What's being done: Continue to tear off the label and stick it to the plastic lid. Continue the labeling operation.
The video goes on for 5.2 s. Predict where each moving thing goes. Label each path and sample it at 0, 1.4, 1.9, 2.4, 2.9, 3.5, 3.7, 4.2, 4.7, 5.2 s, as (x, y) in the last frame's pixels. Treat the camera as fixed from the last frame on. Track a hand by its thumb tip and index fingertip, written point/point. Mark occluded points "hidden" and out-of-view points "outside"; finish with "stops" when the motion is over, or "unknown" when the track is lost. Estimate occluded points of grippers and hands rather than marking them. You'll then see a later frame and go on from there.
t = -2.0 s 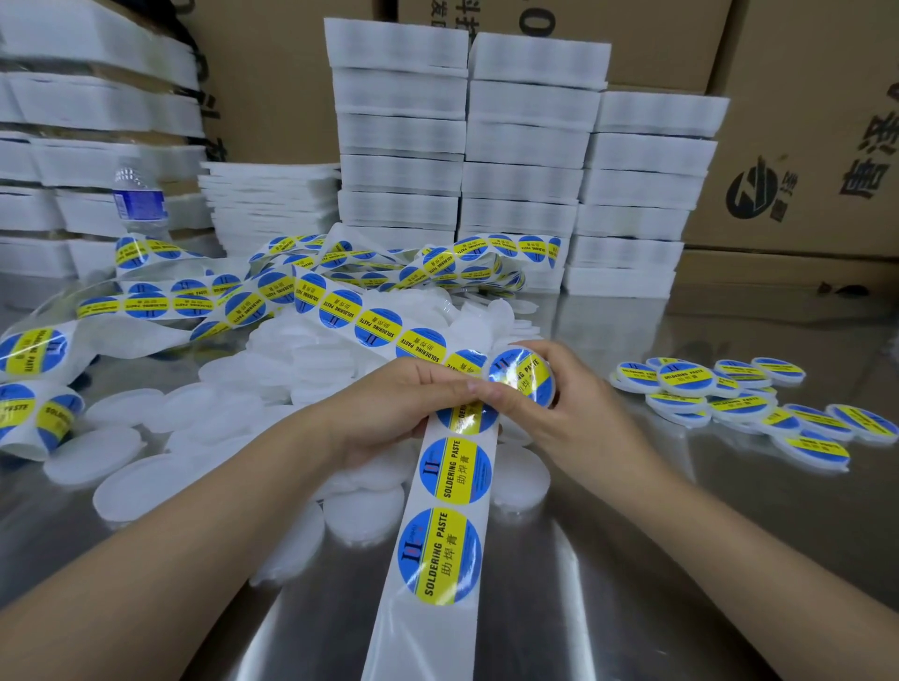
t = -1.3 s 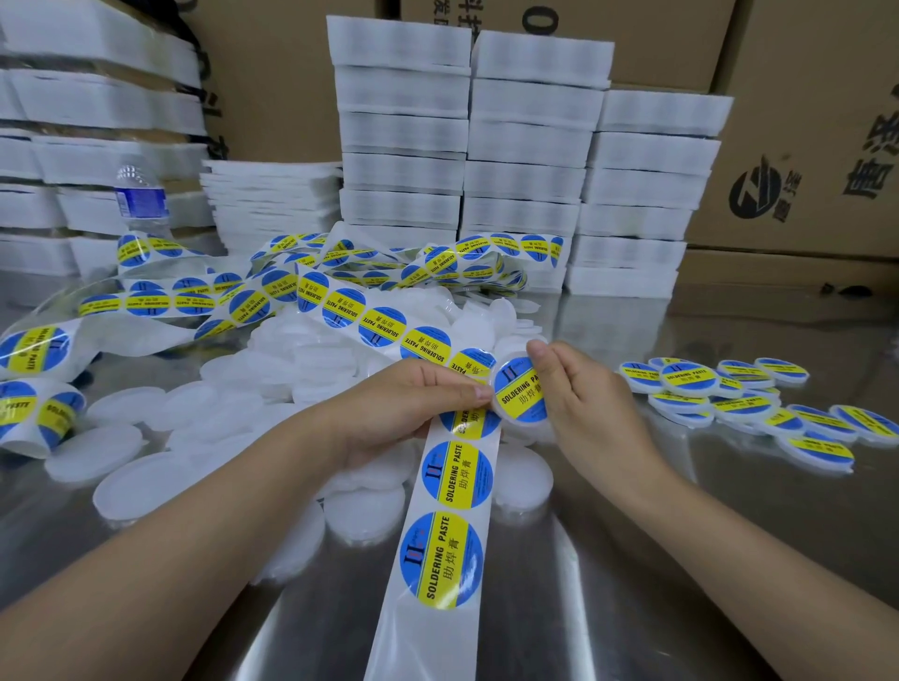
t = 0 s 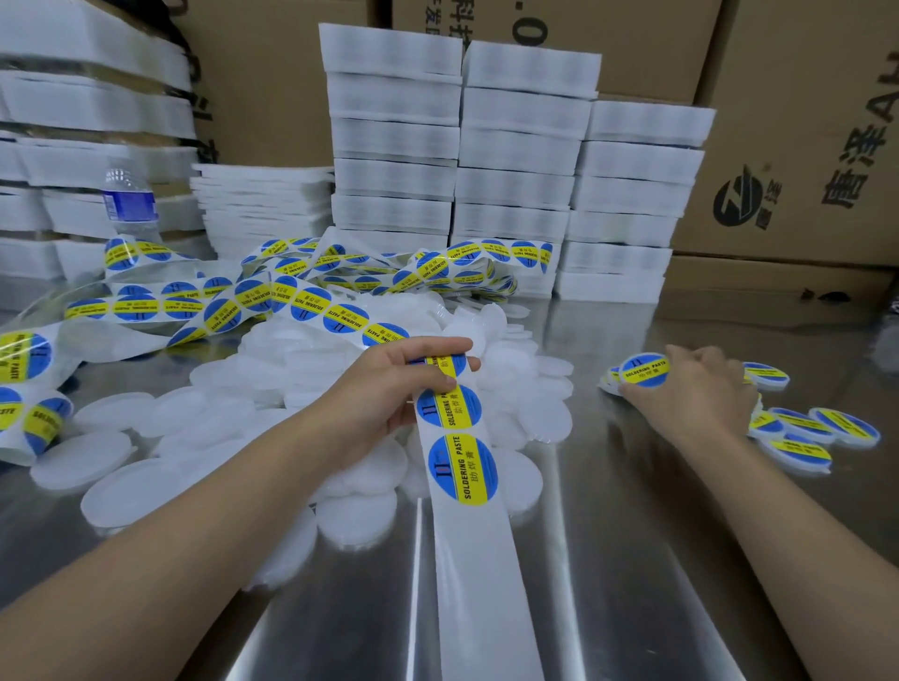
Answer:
strip of blue and yellow labels: (458, 442) (422, 439) (420, 439) (422, 445) (418, 446) (433, 443) (442, 436) (443, 433) (441, 436) (439, 443)
round plastic lid with label: (645, 371) (686, 377) stops
round blue and yellow label: (464, 469) (422, 459) (420, 457) (422, 465) (419, 466) (436, 476) (476, 474) (492, 388) (502, 331) (563, 271)
round blue and yellow label: (449, 407) hidden hidden hidden hidden hidden hidden (441, 426) (441, 436) (444, 493)
round blue and yellow label: hidden hidden hidden hidden hidden hidden hidden (442, 374) (434, 392) (436, 428)
left hand: (449, 387)/(476, 350) (451, 394)/(463, 341) (446, 411)/(473, 354) (446, 419)/(480, 361) (445, 424)/(482, 366) (447, 419)/(484, 358) (448, 420)/(481, 366) (458, 392)/(469, 316) (435, 372)/(421, 273) (458, 392)/(469, 340)
right hand: (625, 382)/(673, 351) (437, 490)/(429, 411) (437, 459)/(421, 417) (431, 467)/(424, 438) (427, 463)/(425, 440) (422, 443)/(449, 452) (524, 327)/(516, 458) (490, 401)/(497, 372) (470, 467)/(485, 340) (488, 405)/(537, 287)

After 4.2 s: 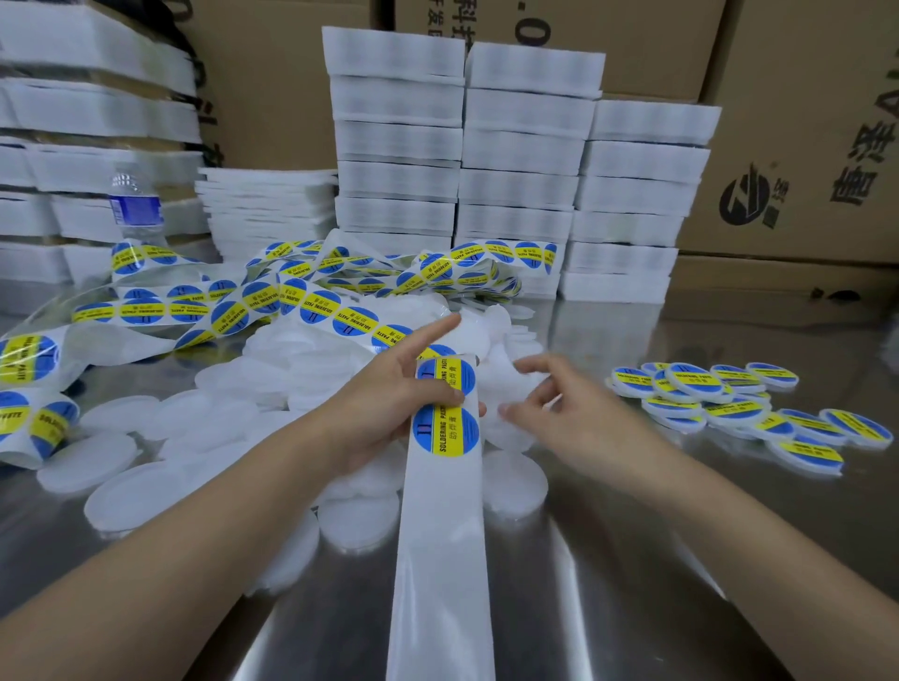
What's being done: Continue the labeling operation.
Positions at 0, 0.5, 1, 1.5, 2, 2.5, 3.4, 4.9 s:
strip of blue and yellow labels: (447, 435) (445, 439) (443, 446) (430, 460) (433, 465) (434, 467) (436, 469) (441, 492)
round white plastic lid: hidden hidden (526, 386) (496, 387) (492, 380) (492, 381) (491, 384) (511, 390)
round blue and yellow label: (495, 391) (505, 332) (567, 272) (514, 280) (519, 344) (495, 377) (491, 381) (511, 388)
round blue and yellow label: (445, 428) (445, 439) (448, 496) (421, 543) (425, 547) (427, 548) (430, 548) (425, 590)
round blue and yellow label: (445, 376) (438, 394) (440, 431) (428, 463) (433, 468) (434, 468) (436, 470) (439, 503)
left hand: (462, 394)/(472, 318) (439, 374)/(424, 274) (461, 394)/(473, 342) (477, 382)/(487, 390) (476, 380)/(488, 387) (480, 382)/(490, 389) (479, 383)/(490, 388) (500, 429)/(499, 426)
right hand: (494, 403)/(501, 373) (474, 470)/(489, 342) (492, 408)/(541, 288) (466, 422)/(498, 313) (576, 310)/(546, 355) (564, 342)/(519, 379) (567, 339)/(521, 378) (481, 379)/(493, 359)

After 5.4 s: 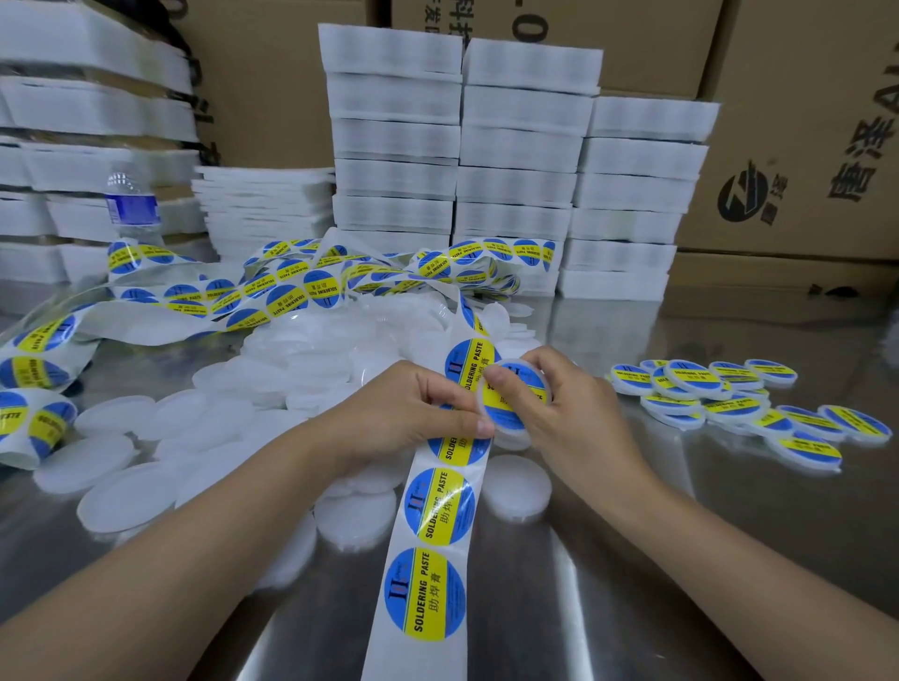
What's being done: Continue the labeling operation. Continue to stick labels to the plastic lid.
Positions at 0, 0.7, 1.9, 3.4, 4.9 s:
strip of blue and yellow labels: (441, 494) (436, 491) (453, 465) (454, 435) (461, 427)
round white plastic lid: (513, 396) (509, 397) (642, 395) (654, 407) (654, 407)
round blue and yellow label: (513, 393) (509, 395) (642, 393) (654, 404) (654, 404)
round blue and yellow label: (424, 594) (419, 585) (456, 546) (459, 465) (510, 473)
round blue and yellow label: (440, 506) (434, 498) (453, 466) (453, 405) (454, 414)
left hand: (496, 431)/(501, 428) (488, 405)/(499, 411) (471, 405)/(496, 379) (452, 393)/(460, 326) (439, 392)/(458, 326)
right hand: (491, 367)/(513, 393) (524, 344)/(514, 390) (662, 396)/(664, 393) (467, 456)/(456, 428) (531, 355)/(547, 456)

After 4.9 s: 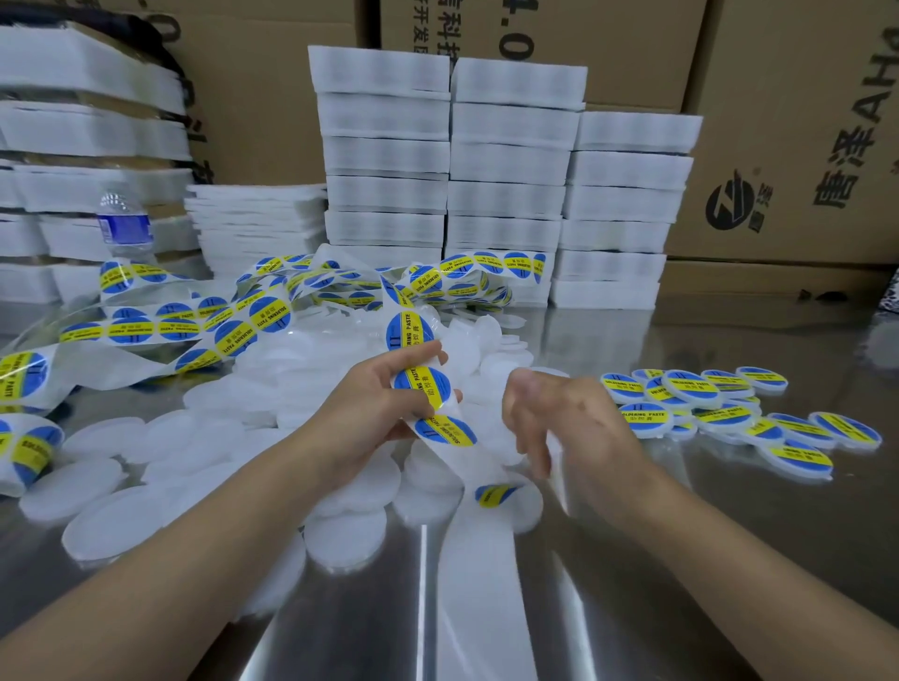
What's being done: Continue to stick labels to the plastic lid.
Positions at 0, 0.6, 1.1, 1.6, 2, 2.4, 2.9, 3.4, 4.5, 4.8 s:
strip of blue and yellow labels: (452, 442) (430, 457) (431, 463) (432, 466) (436, 465) stops
round white plastic lid: hidden (524, 410) (524, 410) (526, 415) (518, 374) (486, 385) (479, 385) (485, 388) (479, 392) (478, 391)
round blue and yellow label: (497, 491) (556, 360) (556, 359) (557, 359) (572, 286) (524, 278) (500, 357) (490, 384) (479, 388) (478, 389)
round blue and yellow label: (445, 430) (430, 460) (431, 466) (432, 470) stops
left hand: (430, 408)/(447, 341) (436, 403)/(464, 367) (435, 408)/(470, 378) (436, 412)/(473, 381) (452, 393)/(475, 392) (463, 394)/(472, 402) stops
right hand: (515, 373)/(535, 474) (520, 427)/(537, 373) (519, 428)/(538, 366) (509, 422)/(545, 365) (492, 395)/(549, 299) (465, 424)/(500, 308) (581, 312)/(523, 370) (565, 335)/(513, 385) stops

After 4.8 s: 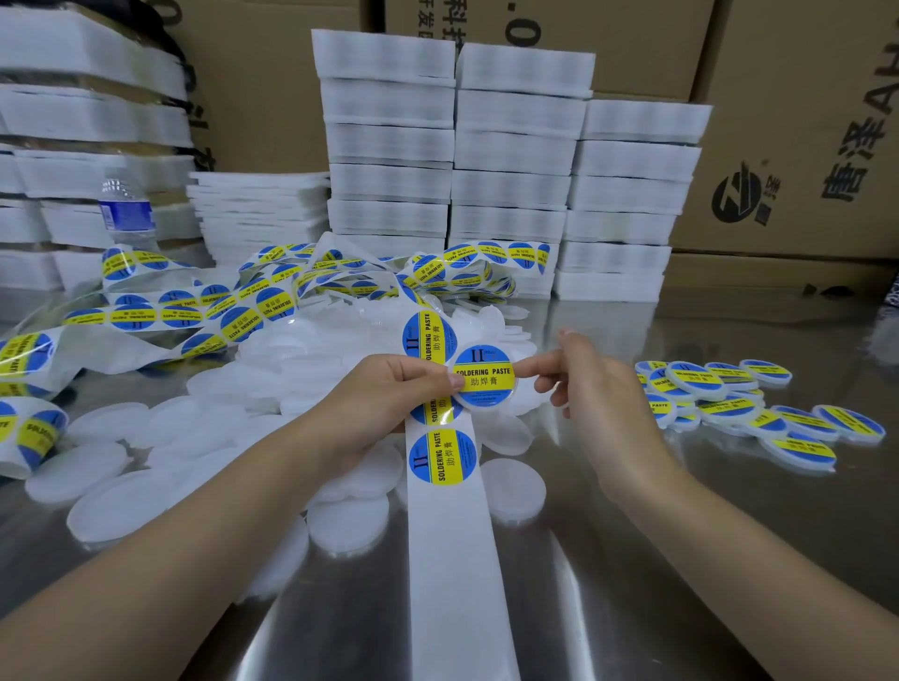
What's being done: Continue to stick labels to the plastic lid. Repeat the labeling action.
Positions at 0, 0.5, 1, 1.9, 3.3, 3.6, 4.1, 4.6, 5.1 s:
strip of blue and yellow labels: (442, 456) (440, 457) (438, 483) (434, 488) (447, 469) (447, 470) (455, 463) (470, 433) (452, 434)
round white plastic lid: (482, 379) (481, 378) (499, 397) (497, 411) (627, 387) (642, 397) (653, 399) (669, 412) (669, 412)
round blue and yellow label: (482, 376) (482, 375) (499, 394) (498, 408) (624, 386) (638, 397) (642, 398) (666, 410) (666, 410)
round blue and yellow label: (442, 456) (440, 457) (438, 486) (434, 491) (447, 475) (447, 474) (455, 465) (467, 424) (451, 421)
left hand: (467, 382)/(476, 388) (470, 381)/(478, 387) (481, 406)/(486, 417) (483, 407)/(484, 423) (455, 393)/(486, 409) (454, 393)/(486, 408) (461, 401)/(490, 396) (454, 393)/(478, 356) (449, 386)/(464, 338)
right hand: (565, 326)/(512, 374) (506, 348)/(497, 336) (472, 382)/(478, 368) (502, 357)/(513, 388) (604, 394)/(644, 365) (611, 403)/(659, 379) (644, 401)/(649, 375) (476, 449)/(455, 397) (464, 456)/(448, 396)

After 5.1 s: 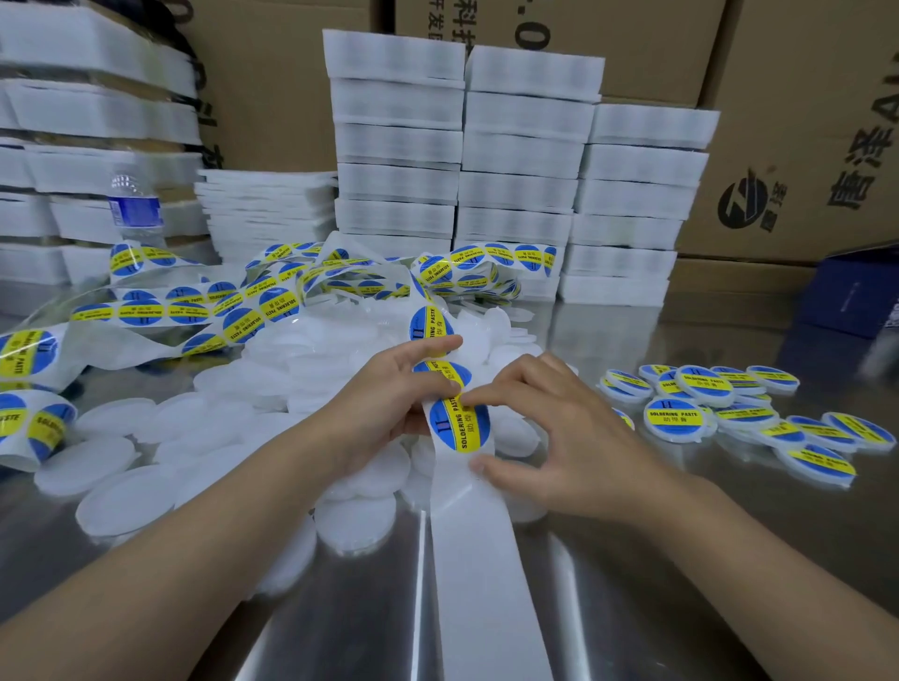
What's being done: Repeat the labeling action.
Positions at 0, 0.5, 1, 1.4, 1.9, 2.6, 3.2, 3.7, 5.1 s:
strip of blue and yellow labels: (459, 435) (474, 443) (472, 448) (471, 448) stops
round white plastic lid: hidden hidden hidden hidden hidden hidden hidden (522, 392) (485, 395)
round blue and yellow label: (459, 423) (474, 442) (472, 448) (471, 448) (467, 450) hidden hidden hidden (534, 302)
left hand: (457, 387)/(473, 340) (456, 392)/(486, 362) (460, 403)/(487, 362) (458, 396)/(490, 373) (465, 375)/(485, 347) (456, 378)/(470, 341) (455, 384)/(472, 345) (462, 386)/(479, 367) (476, 399)/(490, 369)
right hand: (472, 457)/(457, 397) (488, 422)/(479, 407) (488, 419)/(481, 411) (478, 429)/(476, 411) (482, 428)/(476, 426) (573, 337)/(549, 336) (483, 441)/(498, 365) (508, 368)/(543, 322) (489, 380)/(526, 306)

